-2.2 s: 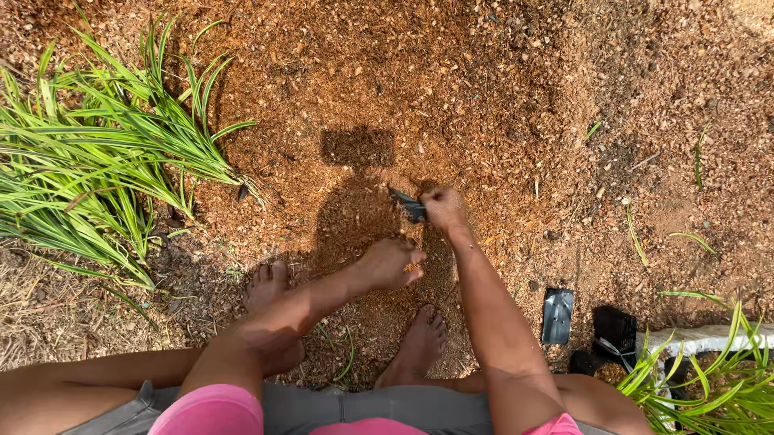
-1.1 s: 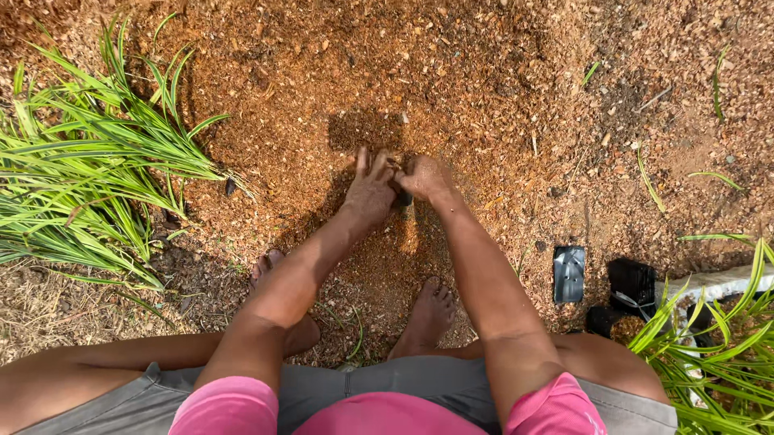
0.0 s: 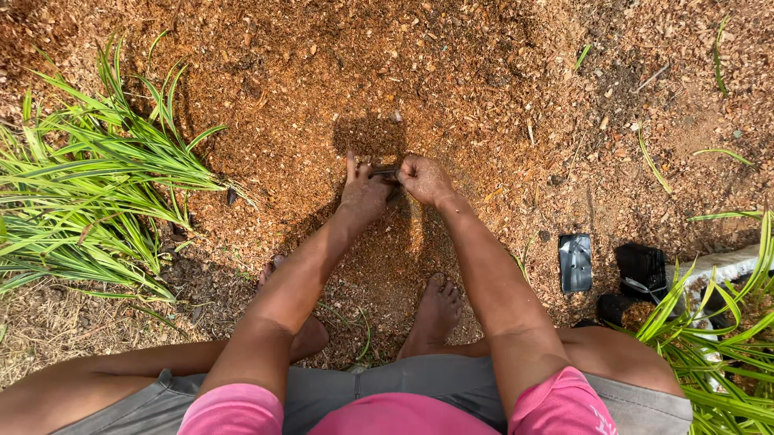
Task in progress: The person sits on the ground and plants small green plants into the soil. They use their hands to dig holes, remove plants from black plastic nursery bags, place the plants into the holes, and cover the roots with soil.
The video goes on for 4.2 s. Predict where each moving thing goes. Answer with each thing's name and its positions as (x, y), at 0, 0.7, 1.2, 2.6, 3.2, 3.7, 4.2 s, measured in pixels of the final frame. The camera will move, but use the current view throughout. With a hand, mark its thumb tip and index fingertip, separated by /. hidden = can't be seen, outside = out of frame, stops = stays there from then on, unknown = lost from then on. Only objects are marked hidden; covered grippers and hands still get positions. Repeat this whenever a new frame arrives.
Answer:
black plastic nursery bag: (387, 176) (401, 187) (403, 183) (399, 191) (403, 190) (394, 190) (379, 194)
bunch of green seedlings: (163, 145) (163, 145) (163, 145) (163, 145) (163, 145) (160, 138) (45, 126)
left hand: (383, 196)/(390, 188) (398, 216)/(410, 199) (392, 217)/(397, 205) (355, 174)/(361, 171) (387, 190)/(387, 189) (226, 163)/(228, 171) (90, 151)/(96, 147)
right hand: (403, 177)/(407, 182) (409, 184)/(413, 190) (411, 182)/(413, 190) (412, 190)/(426, 195) (419, 184)/(421, 182) (389, 157)/(391, 156) (323, 149)/(322, 153)

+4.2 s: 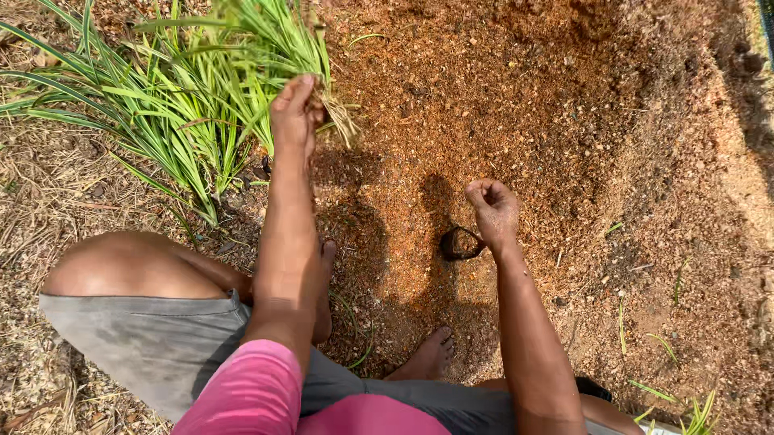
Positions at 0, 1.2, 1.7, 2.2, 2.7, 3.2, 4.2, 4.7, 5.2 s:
striped green seedling: hidden (512, 160) (535, 218) (546, 245) (584, 267) (588, 266) (517, 234) (509, 248) (578, 252)
bunch of green seedlings: (278, 42) (256, 70) stops
left hand: (317, 85)/(318, 84) (431, 143)/(427, 117) (516, 237)/(527, 229) (510, 264)/(521, 259) (488, 237)/(486, 237) (456, 244)/(455, 236) (453, 205)/(445, 195) (474, 246)/(467, 235) (496, 244)/(491, 209)
right hand: (469, 189)/(469, 192) (489, 174)/(493, 180) (535, 230)/(532, 231) (526, 252)/(529, 251) (575, 261)/(566, 271) (577, 257)/(569, 269) (508, 230)/(506, 251) (494, 235)/(496, 246) (565, 236)/(561, 251)

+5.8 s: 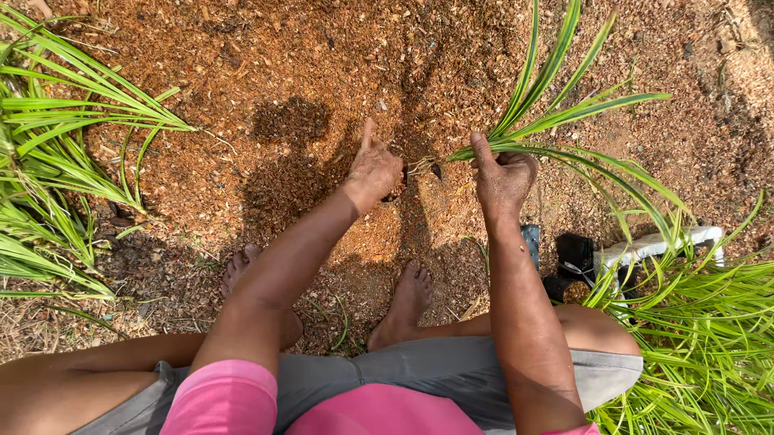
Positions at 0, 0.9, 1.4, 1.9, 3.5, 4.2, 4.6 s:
black plastic nursery bag: (393, 181) (393, 181) (378, 177) (395, 189) (390, 178) (388, 184) (386, 187)
striped green seedling: (493, 144) (421, 182) (412, 199) (402, 211) (404, 166) (397, 167) (407, 169)
left hand: (406, 165)/(410, 148) (392, 154)/(388, 159) (290, 104)/(295, 76) (402, 181)/(396, 151) (390, 186)/(388, 165) (388, 173)/(383, 165) (361, 179)/(350, 178)
right hand: (474, 133)/(477, 150) (394, 178)/(405, 178) (430, 195)/(398, 191) (413, 193)/(406, 191) (398, 165)/(403, 168) (407, 171)/(418, 165) (403, 191)/(409, 176)

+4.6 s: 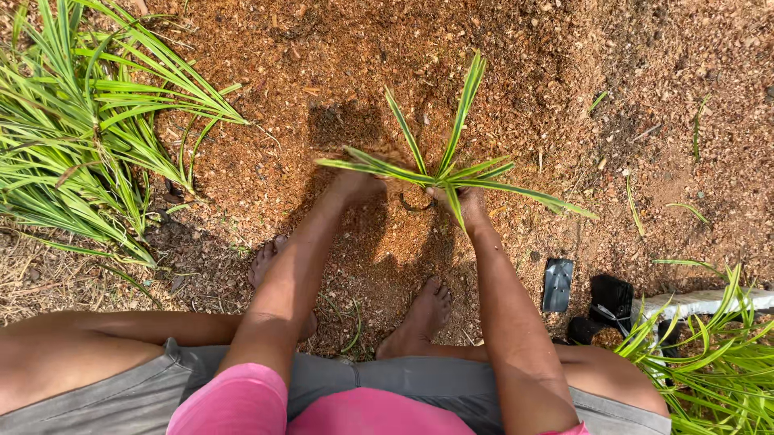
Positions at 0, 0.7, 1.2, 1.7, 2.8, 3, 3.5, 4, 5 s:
black plastic nursery bag: (417, 196) (421, 190) (423, 199) (428, 203) (429, 198) (428, 205) (430, 203) (428, 196) (435, 202)
striped green seedling: (440, 181) (437, 180) (439, 171) (439, 176) (435, 179) (433, 189) (441, 190) (447, 191) (444, 209)
left hand: (393, 185)/(383, 183) (423, 193)/(423, 184) (415, 206)/(419, 188) (417, 194)/(408, 178) (432, 203)/(419, 182) (426, 194)/(430, 181) (423, 218)/(426, 202) (364, 206)/(363, 195) (422, 183)/(427, 182)
right hand: (433, 202)/(442, 188) (426, 191)/(435, 188) (434, 190)/(437, 188) (433, 194)/(440, 202) (461, 191)/(460, 183) (436, 199)/(437, 204) (458, 196)/(458, 197) (450, 199)/(451, 197) (452, 194)/(456, 202)

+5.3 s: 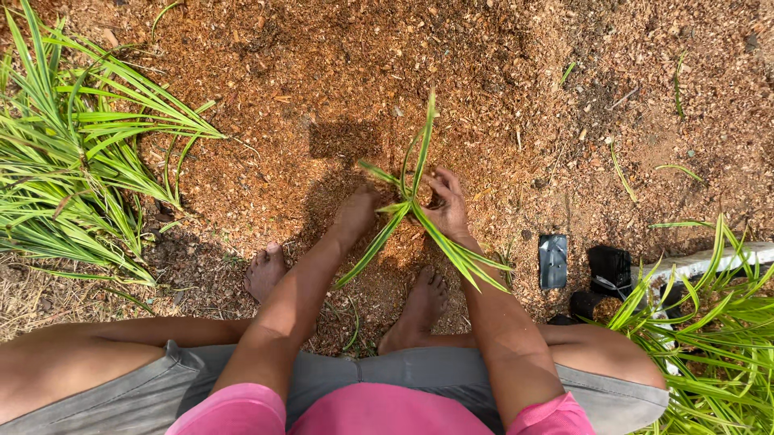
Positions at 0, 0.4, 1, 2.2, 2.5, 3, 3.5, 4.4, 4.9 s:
black plastic nursery bag: (415, 193) (423, 188) (427, 193) (430, 186) (433, 187) (426, 199) (433, 186) (443, 190) (439, 189)
striped green seedling: (411, 203) (444, 163) (441, 170) (442, 169) (444, 167) (438, 168) (439, 165) (453, 175) (459, 157)
left hand: (380, 215)/(381, 209) (412, 190)/(406, 188) (428, 163)/(429, 166) (419, 174)/(425, 152) (422, 177)/(421, 177) (408, 188)/(406, 199) (407, 178)/(410, 182) (402, 147)/(419, 139) (433, 158)/(439, 148)
right hand: (413, 207)/(425, 177) (427, 182)/(430, 181) (436, 185)/(425, 203) (434, 187)/(439, 190) (440, 180)/(443, 186) (430, 191)/(425, 205) (450, 184)/(453, 189) (466, 190)/(458, 191) (439, 201)/(443, 202)

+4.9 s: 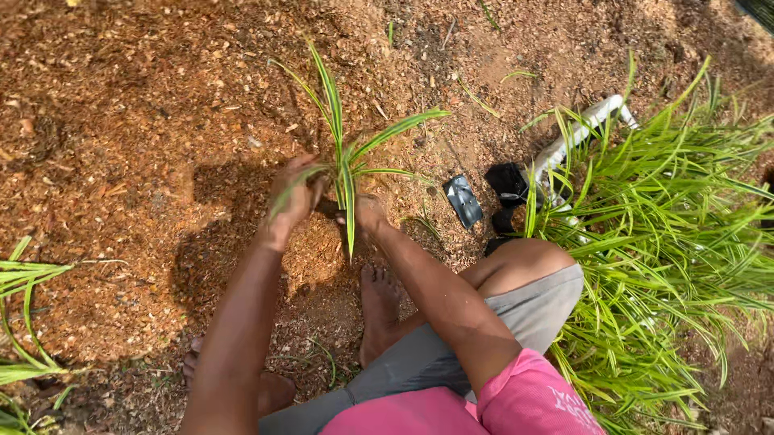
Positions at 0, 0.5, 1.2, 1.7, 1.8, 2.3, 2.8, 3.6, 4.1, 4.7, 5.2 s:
black plastic nursery bag: (340, 202) (617, 259) (532, 342) hidden hidden hidden hidden hidden hidden hidden hidden
striped green seedling: (342, 164) (719, 288) (573, 376) hidden hidden hidden hidden hidden hidden hidden hidden
flat black plastic nursery bag: (463, 201) (463, 201) (463, 201) (463, 201) (469, 204) (403, 181) (370, 185) (349, 190) (356, 159) (358, 157) (369, 180)
left hand: (319, 180)/(319, 167) (279, 160)/(281, 145) (262, 205)/(266, 195) (303, 253)/(303, 219) (332, 284)/(341, 245) (352, 170)/(347, 151) (362, 186)/(369, 187) (348, 167)/(350, 183) (341, 159)/(337, 155) (353, 181)/(361, 173) (371, 192)/(377, 182)
right hand: (346, 213)/(351, 210) (647, 300)/(625, 287) (526, 346)/(521, 350) (462, 237)/(474, 230) (471, 230)/(481, 215) (431, 191)/(424, 196) (376, 190)/(371, 186) (370, 163)/(366, 160) (370, 165)/(375, 166) (368, 164)/(377, 165) (365, 177)/(383, 190)

